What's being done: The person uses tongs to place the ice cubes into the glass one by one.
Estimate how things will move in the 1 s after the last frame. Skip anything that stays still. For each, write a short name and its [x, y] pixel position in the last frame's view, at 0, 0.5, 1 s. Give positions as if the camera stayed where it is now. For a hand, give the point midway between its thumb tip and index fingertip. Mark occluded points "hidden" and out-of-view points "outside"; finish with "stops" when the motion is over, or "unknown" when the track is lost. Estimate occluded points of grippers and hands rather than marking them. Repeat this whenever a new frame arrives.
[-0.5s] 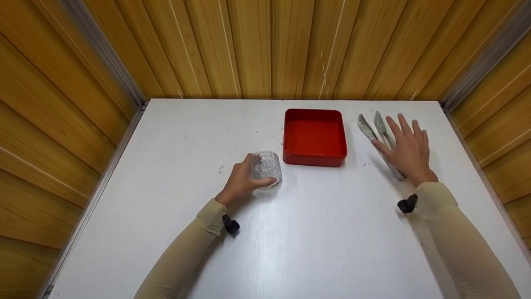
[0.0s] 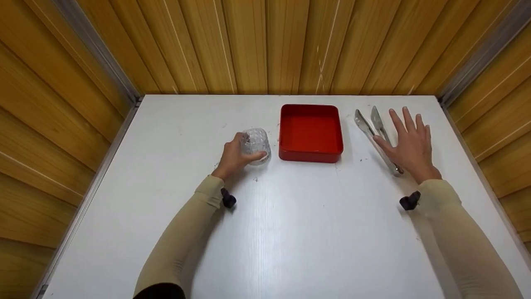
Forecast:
clear textured glass: [256, 145] [254, 128] [256, 122]
left hand: [261, 147] [259, 128] [260, 123]

